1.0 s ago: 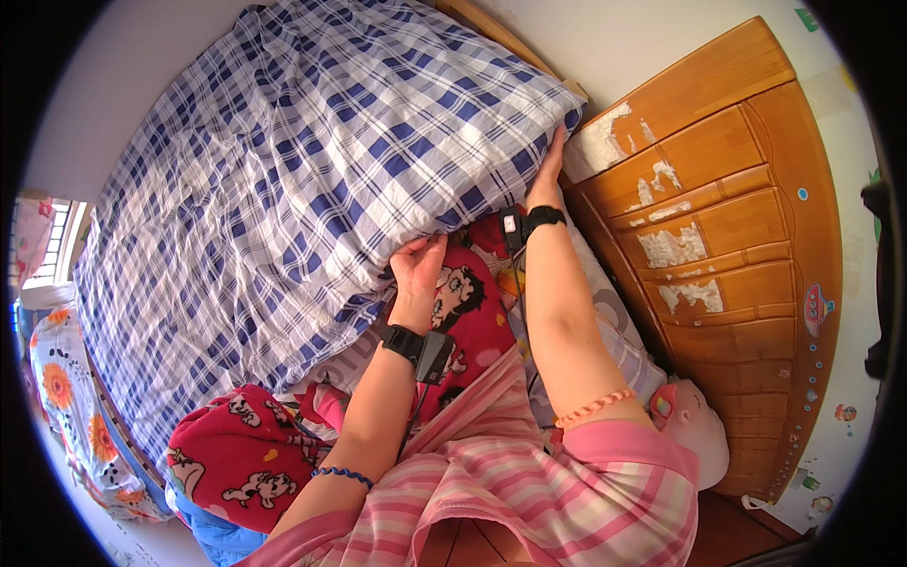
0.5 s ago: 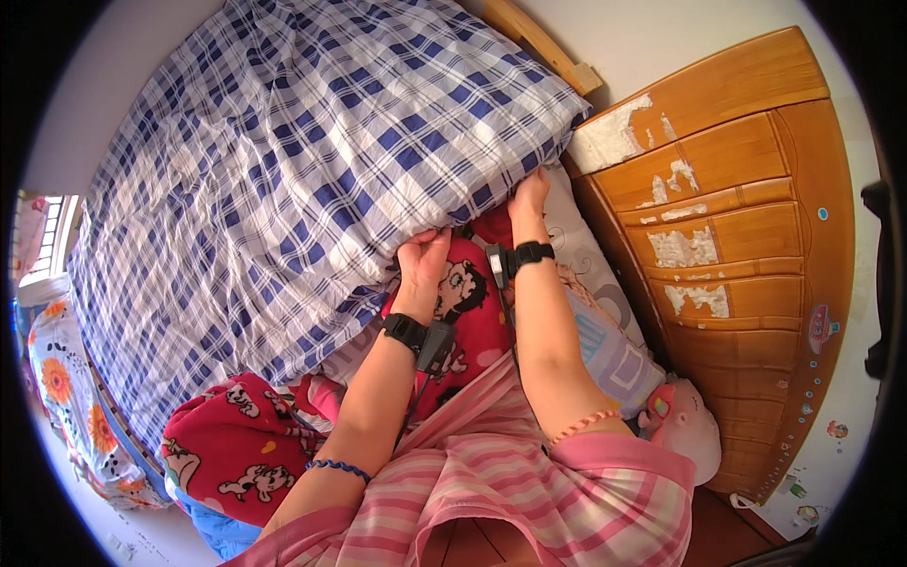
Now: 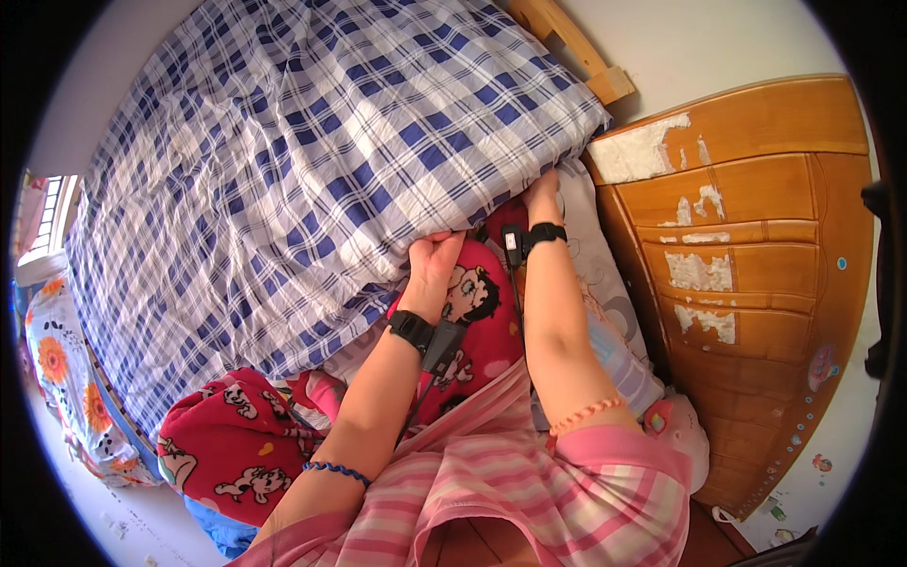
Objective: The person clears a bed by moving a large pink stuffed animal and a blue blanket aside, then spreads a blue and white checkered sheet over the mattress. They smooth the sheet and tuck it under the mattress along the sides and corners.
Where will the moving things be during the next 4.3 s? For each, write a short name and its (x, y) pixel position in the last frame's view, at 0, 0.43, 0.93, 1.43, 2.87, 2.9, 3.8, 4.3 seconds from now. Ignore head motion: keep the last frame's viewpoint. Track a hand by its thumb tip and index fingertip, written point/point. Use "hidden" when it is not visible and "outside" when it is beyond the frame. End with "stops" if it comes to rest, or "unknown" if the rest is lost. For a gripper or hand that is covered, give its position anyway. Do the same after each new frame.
blue and white checkered sheet: (291, 170) (290, 173) (283, 196) (278, 228) (263, 255) (265, 254) (246, 265) (229, 294)
left hand: (442, 226)/(446, 202) (441, 220)/(443, 202) (455, 240)/(464, 222) (449, 226)/(455, 224) (348, 290)/(349, 282) (348, 289)/(349, 281) (315, 339)/(319, 326) (254, 378)/(259, 363)
right hand: (547, 156)/(529, 149) (534, 130)/(552, 147) (505, 150)/(494, 159) (482, 161)/(466, 160) (412, 233)/(407, 223) (413, 228)/(407, 219) (334, 317)/(326, 299) (331, 328)/(326, 303)

